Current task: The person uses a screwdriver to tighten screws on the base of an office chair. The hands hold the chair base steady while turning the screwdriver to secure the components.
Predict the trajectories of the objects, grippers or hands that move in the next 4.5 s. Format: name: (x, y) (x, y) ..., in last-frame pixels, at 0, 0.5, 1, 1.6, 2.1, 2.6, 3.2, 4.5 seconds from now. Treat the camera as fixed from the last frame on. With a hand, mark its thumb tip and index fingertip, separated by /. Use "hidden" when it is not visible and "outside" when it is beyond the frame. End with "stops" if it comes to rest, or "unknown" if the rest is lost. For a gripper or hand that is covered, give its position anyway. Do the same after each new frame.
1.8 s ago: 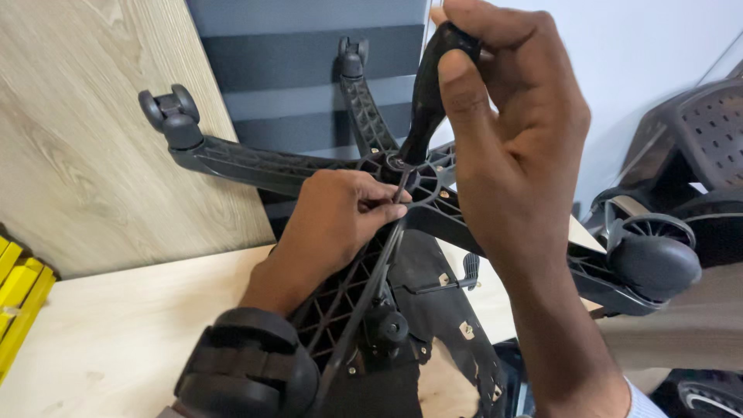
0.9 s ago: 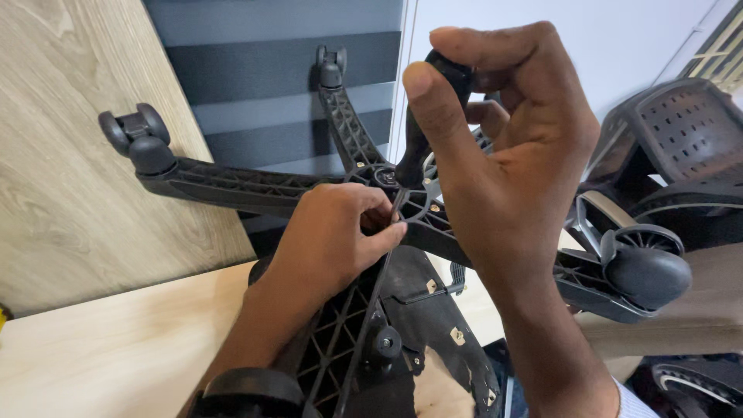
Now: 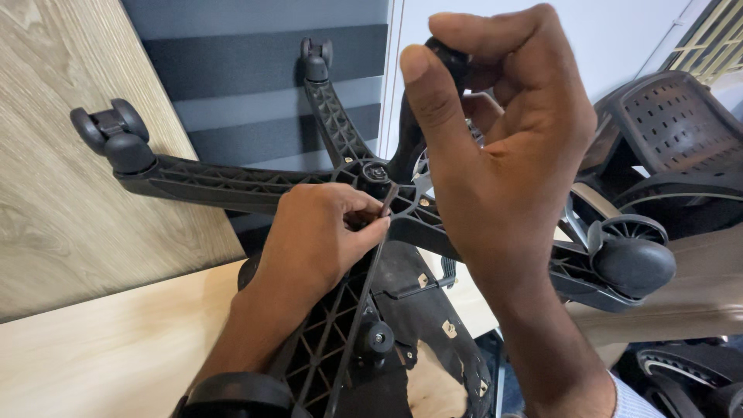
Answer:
black-handled screwdriver: (411, 130) (403, 134) (408, 130) (404, 123) (406, 119) (404, 123) (410, 144) (429, 136)
right hand: (419, 64)/(438, 59) (406, 71)/(422, 61) (416, 65)/(437, 46) (417, 60)/(434, 40) (426, 67)/(437, 47) (425, 70)/(430, 39) (414, 64)/(439, 65) (442, 53)/(463, 50)

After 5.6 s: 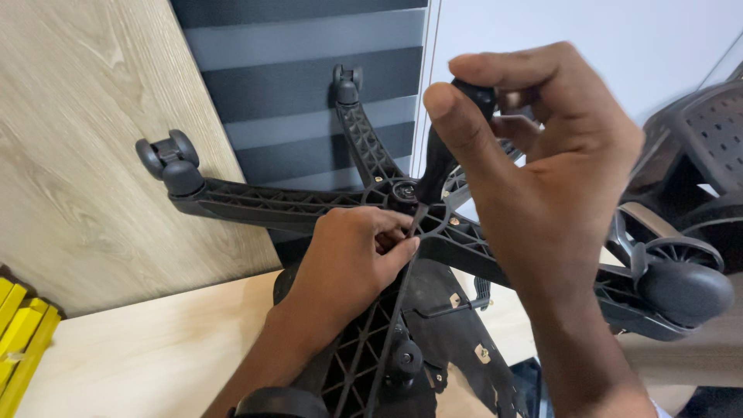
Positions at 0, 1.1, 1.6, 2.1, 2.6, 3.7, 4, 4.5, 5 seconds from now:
black-handled screwdriver: (440, 160) (516, 118) (570, 116) (472, 118) (462, 133) (463, 125) (466, 125) (470, 120) (467, 133)
black office chair with five-legged wheeled base: (405, 209) (401, 206) (381, 199) (389, 202) (397, 202) stops
left hand: (415, 244)/(411, 221) (400, 256)/(392, 203) (285, 254)/(294, 260) (430, 218)/(414, 171) (434, 217)/(434, 190) (441, 221)/(441, 206) (441, 220)/(441, 204) (441, 217)/(440, 203) (438, 226)/(437, 206)
right hand: (445, 90)/(461, 79) (569, 80)/(592, 42) (642, 35)/(613, 10) (512, 65)/(529, 11) (456, 86)/(489, 27) (482, 58)/(482, 25) (480, 52)/(483, 22) (489, 55)/(509, 0) (462, 62)/(485, 42)

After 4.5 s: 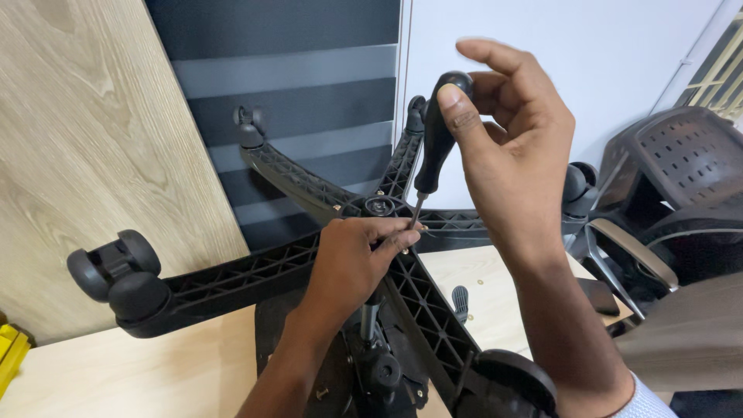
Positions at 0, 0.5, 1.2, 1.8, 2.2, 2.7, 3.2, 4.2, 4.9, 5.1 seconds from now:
black-handled screwdriver: (435, 149) (432, 160) (433, 163) (424, 162) (429, 164) (426, 157) (429, 160) (422, 162) (417, 159) (420, 154)
left hand: (416, 233)/(416, 221) (414, 241)/(413, 224) (416, 244)/(407, 233) (415, 241)/(410, 227) (416, 241)/(409, 228) (413, 239)/(409, 231) (413, 241)/(409, 225) (412, 234)/(407, 220) (417, 240)/(408, 229) (417, 236)/(411, 227)
right hand: (448, 97)/(461, 54) (425, 102)/(443, 87) (436, 97)/(438, 89) (433, 105)/(432, 104) (433, 103)/(449, 102) (433, 95)/(442, 100) (438, 93)/(460, 79) (431, 98)/(442, 99) (421, 95)/(428, 84) (432, 98)/(435, 90)

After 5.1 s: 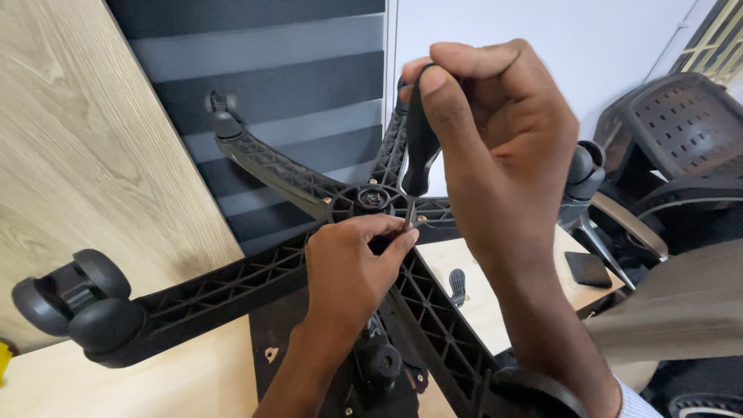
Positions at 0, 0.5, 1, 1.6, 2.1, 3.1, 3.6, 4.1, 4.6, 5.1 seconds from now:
black-handled screwdriver: (420, 149) (425, 147) (424, 145) (434, 158) (419, 158) (427, 158) (425, 153) (440, 154) (432, 154) (430, 157)
right hand: (434, 80)/(437, 71) (443, 89)/(442, 77) (442, 84)/(435, 71) (433, 85)/(451, 66) (418, 108)/(419, 74) (429, 87)/(440, 69) (445, 97)/(444, 80) (462, 96)/(464, 83) (436, 93)/(453, 70) (444, 94)/(443, 83)

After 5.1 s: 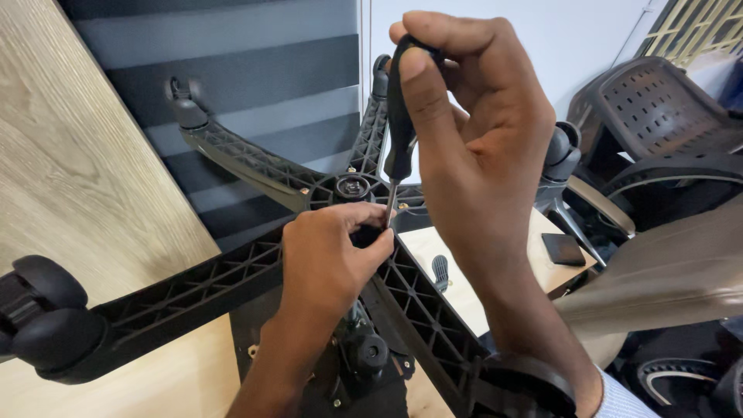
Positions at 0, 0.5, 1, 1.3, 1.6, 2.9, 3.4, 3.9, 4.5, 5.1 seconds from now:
black-handled screwdriver: (402, 135) (391, 129) (417, 133) (421, 131) (406, 129) (395, 131) (391, 132) (402, 122) (395, 128) (405, 122)
right hand: (414, 62)/(412, 50) (406, 71)/(400, 61) (426, 68)/(446, 58) (416, 55)/(447, 47) (412, 59)/(426, 45) (398, 52)/(405, 40) (395, 43)/(401, 41) (428, 55)/(433, 41) (394, 54)/(408, 41) (417, 53)/(419, 41)

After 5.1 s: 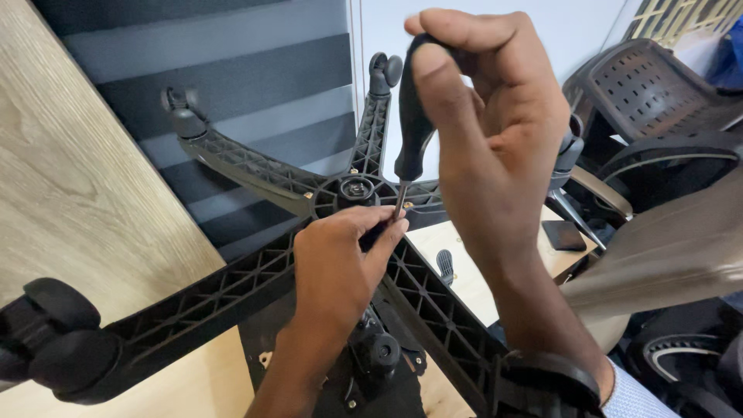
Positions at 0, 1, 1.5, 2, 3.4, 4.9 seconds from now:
black-handled screwdriver: (414, 128) (467, 124) (460, 134) (460, 137) (452, 135) (449, 149)
right hand: (426, 60)/(427, 47) (466, 47)/(472, 33) (451, 40)/(461, 22) (464, 60)/(456, 41) (462, 57)/(460, 46) (434, 55)/(442, 37)

